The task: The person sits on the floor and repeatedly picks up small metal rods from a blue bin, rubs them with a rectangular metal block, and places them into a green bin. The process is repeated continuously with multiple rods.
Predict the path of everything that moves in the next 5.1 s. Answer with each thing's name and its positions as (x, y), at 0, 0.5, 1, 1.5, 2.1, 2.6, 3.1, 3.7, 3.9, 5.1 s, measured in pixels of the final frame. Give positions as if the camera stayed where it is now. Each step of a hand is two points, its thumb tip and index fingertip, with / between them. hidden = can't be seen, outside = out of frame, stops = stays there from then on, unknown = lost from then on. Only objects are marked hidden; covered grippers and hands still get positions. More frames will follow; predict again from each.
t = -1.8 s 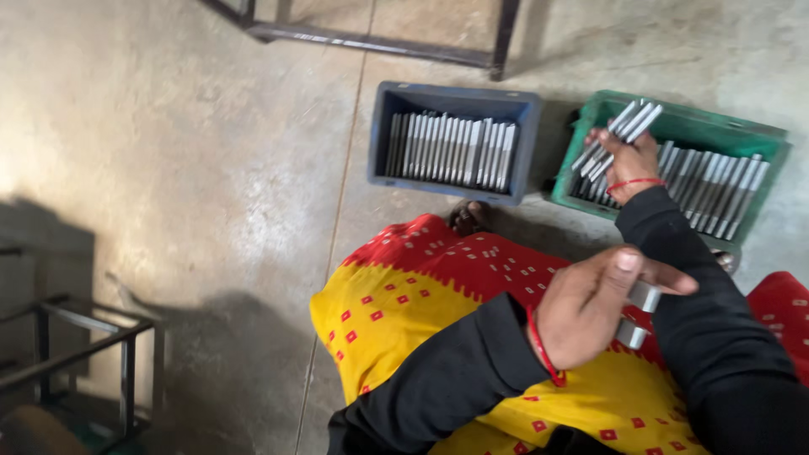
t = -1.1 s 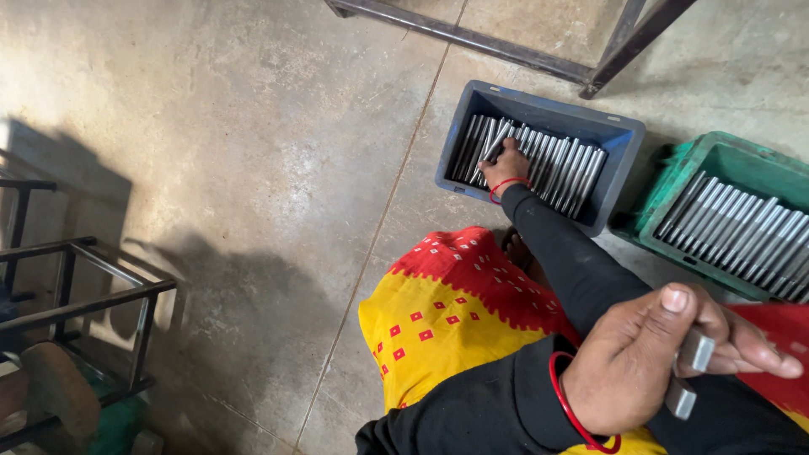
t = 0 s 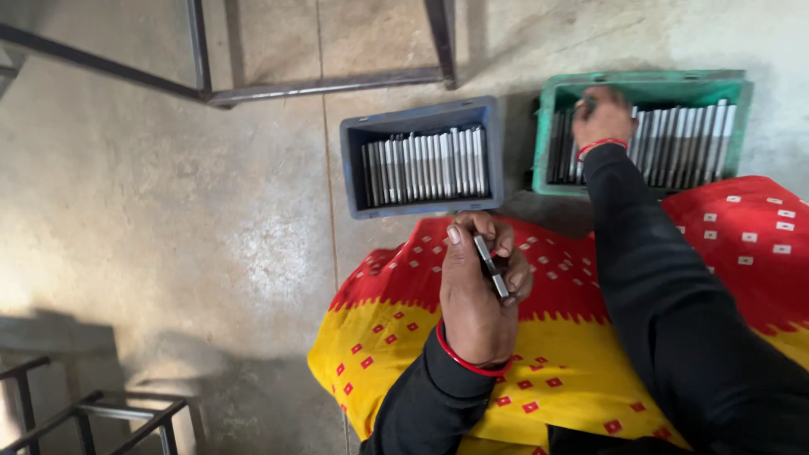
slotted metal gauge block: (492, 267) (535, 220) (560, 222) (531, 203) (603, 199) (578, 201) (575, 209) (591, 204) (590, 207) (570, 212)
bunch of steel rods: hidden (584, 149) (572, 137) (638, 75) (665, 169) (659, 194) (670, 214) (624, 214) (629, 222) (590, 220)
left hand: (448, 227)/(486, 236) (522, 221)/(519, 201) (550, 213)/(547, 205) (506, 167)/(526, 172) (581, 187)/(592, 175) (566, 174)/(579, 203) (567, 176)/(587, 213) (571, 174)/(586, 210) (569, 176)/(584, 206) (550, 180)/(579, 211)
right hand: (580, 103)/(589, 91) (574, 135)/(600, 116) (551, 127)/(565, 120) (648, 26)/(639, 33) (626, 190)/(630, 184) (639, 205)/(617, 188) (657, 208)/(639, 213) (605, 234)/(623, 222) (601, 244)/(624, 230) (606, 229)/(605, 216)

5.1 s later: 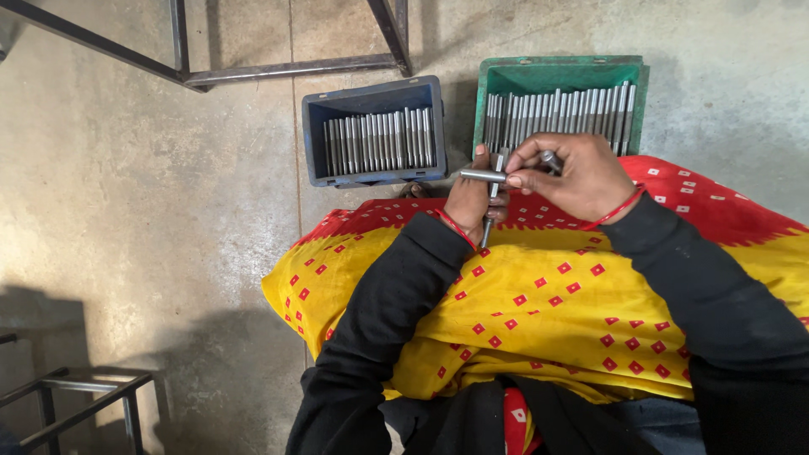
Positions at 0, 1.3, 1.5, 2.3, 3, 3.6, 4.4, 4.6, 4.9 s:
slotted metal gauge block: (497, 174) (489, 172) (495, 171) (459, 172) (477, 174) (503, 166) (502, 162) (503, 169) (505, 174)
bunch of steel rods: (508, 177) (495, 191) (492, 198) (476, 178) (488, 195) (494, 185) (486, 197) (488, 206) (486, 212)
pair of steel rods: hidden hidden hidden hidden (577, 115) (526, 141) (543, 155) (530, 155) (526, 158)
left hand: (479, 145)/(505, 173) (464, 141)/(500, 157) (475, 145)/(507, 167) (431, 139)/(477, 142) (455, 157)/(487, 163) (475, 140)/(500, 137) (487, 143)/(503, 158) (486, 150)/(503, 165) (492, 161)/(502, 168)
right hand: (514, 178)/(514, 168) (507, 196)/(494, 153) (509, 192)/(512, 174) (516, 165)/(502, 161) (573, 120)/(580, 97) (515, 162)/(528, 158) (539, 160)/(518, 134) (536, 176)/(520, 152) (531, 173)/(524, 160)

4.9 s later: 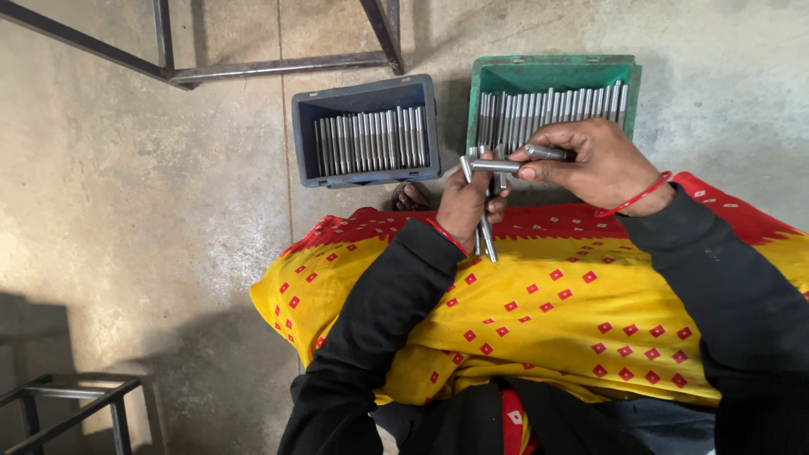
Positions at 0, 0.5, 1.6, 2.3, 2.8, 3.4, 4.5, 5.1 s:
slotted metal gauge block: (499, 174) (503, 175) (501, 176) (509, 185) (491, 158) (497, 151) (433, 119) (426, 167)
bunch of steel rods: (480, 212) (478, 203) (485, 205) (483, 214) (474, 194) (486, 181) (506, 179) (516, 125)
pair of steel rods: (521, 159) (519, 169) (506, 165) (493, 194) (538, 146) hidden hidden hidden
left hand: (486, 161)/(496, 168) (490, 151)/(499, 164) (464, 141)/(505, 165) (498, 157)/(511, 176) (475, 140)/(489, 148) (488, 143)/(484, 133) (411, 113)/(427, 107) (417, 147)/(422, 154)
right hand: (526, 174)/(519, 161) (513, 184)/(518, 180) (526, 172)/(509, 148) (519, 191)/(517, 177) (526, 155)/(546, 155) (488, 202)/(475, 164) (488, 191)/(491, 194) (502, 114)/(498, 116)

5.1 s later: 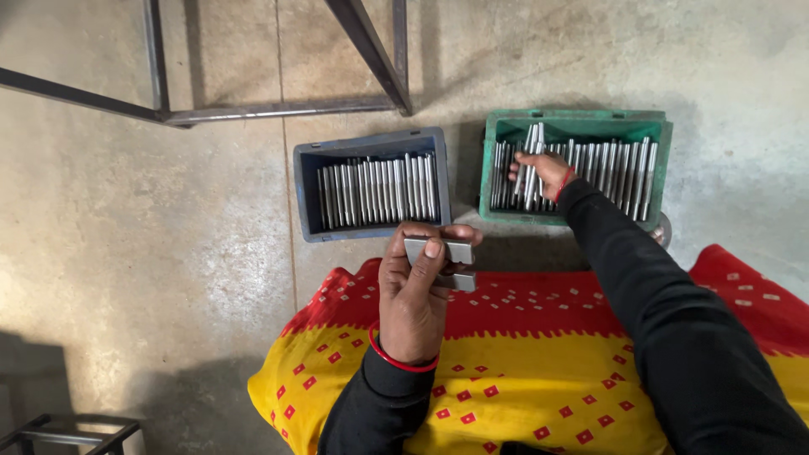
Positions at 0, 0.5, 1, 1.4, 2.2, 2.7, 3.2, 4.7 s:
slotted metal gauge block: (442, 262) (460, 275) (462, 276) (463, 279) (466, 283) (468, 284) (470, 285) (539, 327)
bunch of steel rods: (530, 164) (531, 169) (530, 166) (525, 157) (526, 164) (518, 169) (531, 158) (385, 184)
left hand: (432, 240)/(438, 247) (455, 259)/(454, 261) (458, 262)/(457, 263) (461, 265)/(456, 263) (466, 271)/(459, 269) (468, 273)/(463, 270) (470, 273)/(464, 273) (541, 338)/(539, 338)
right hand: (515, 152)/(510, 154) (519, 153)/(523, 160) (520, 166)/(518, 152) (506, 162)/(515, 153) (517, 147)/(510, 146) (500, 174)/(507, 165) (516, 152)/(523, 154) (372, 200)/(369, 177)

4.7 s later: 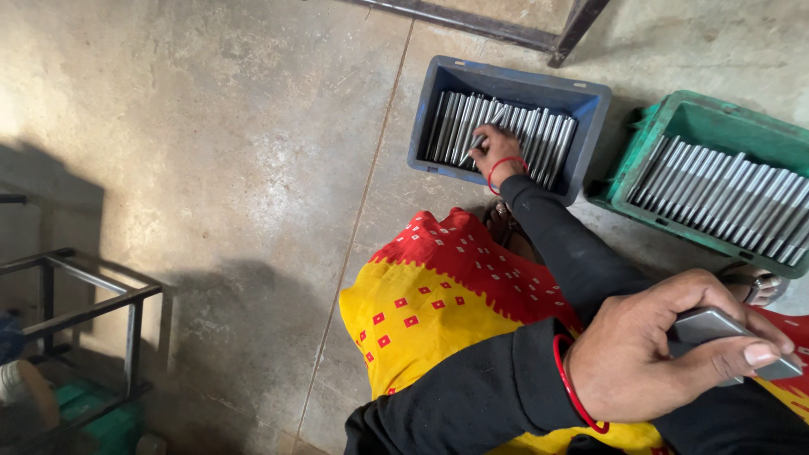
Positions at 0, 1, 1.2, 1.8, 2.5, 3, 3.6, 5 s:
slotted metal gauge block: (733, 344) (627, 263) (646, 258) (648, 244) (667, 259) (680, 259) (622, 240) (643, 251)
bunch of steel rods: hidden hidden hidden (707, 170) (743, 287) (761, 294) (759, 300) (672, 258)
left hand: (740, 357)/(720, 354) (582, 230)/(608, 231) (600, 224)/(628, 223) (626, 202)/(651, 210) (668, 222)/(688, 242) (677, 220)/(669, 262) (617, 186)/(639, 227) (643, 210)/(659, 241)
right hand: (467, 146)/(474, 121) (669, 142)/(685, 132) (644, 166)/(667, 142) (757, 128)/(741, 132) (716, 294)/(703, 267) (726, 300)/(728, 286) (778, 239)/(748, 232) (684, 285)/(682, 264)

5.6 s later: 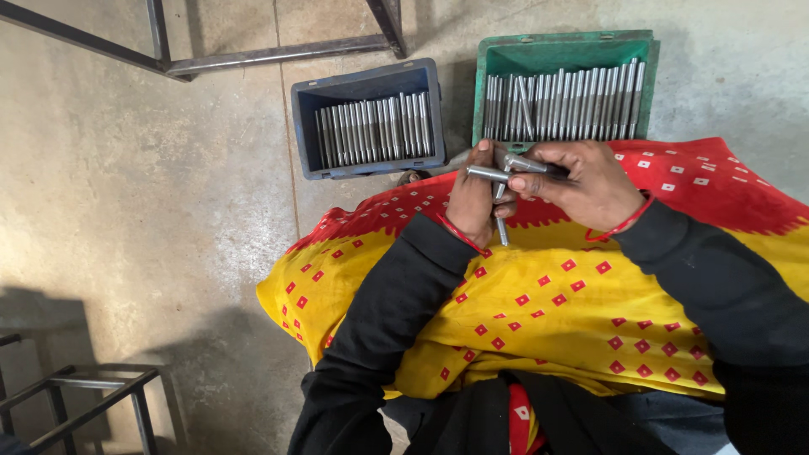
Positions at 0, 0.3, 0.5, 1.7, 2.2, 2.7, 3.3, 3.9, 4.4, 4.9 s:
slotted metal gauge block: (502, 179) (498, 165) (481, 161) (465, 169) (477, 175) (480, 166) (502, 163) (467, 170) (473, 172) (492, 168)
bunch of steel rods: (513, 172) (551, 169) (526, 144) (488, 181) (491, 209) (498, 197) (502, 220) (487, 195) (492, 202) (506, 201)
single steel rod: (525, 107) (525, 107) (525, 107) (525, 107) (524, 104) (510, 85) (505, 175) hidden hidden hidden
pair of steel rods: hidden hidden hidden hidden hidden hidden hidden hidden (605, 90) (582, 67)
left hand: (483, 141)/(505, 162) (476, 133)/(501, 142) (452, 134)/(482, 136) (440, 139)/(491, 137) (448, 149)/(477, 160) (448, 139)/(482, 145) (472, 136)/(504, 152) (434, 138)/(472, 142) (442, 142)/(476, 147) (461, 134)/(496, 146)
right hand: (514, 185)/(524, 180) (520, 177)/(546, 175) (519, 173)/(531, 138) (520, 169)/(512, 137) (511, 109)/(534, 105) (531, 103)/(517, 77) (498, 196)/(513, 167) (588, 88)/(573, 86) (606, 98)/(607, 72) (578, 50)/(564, 43)

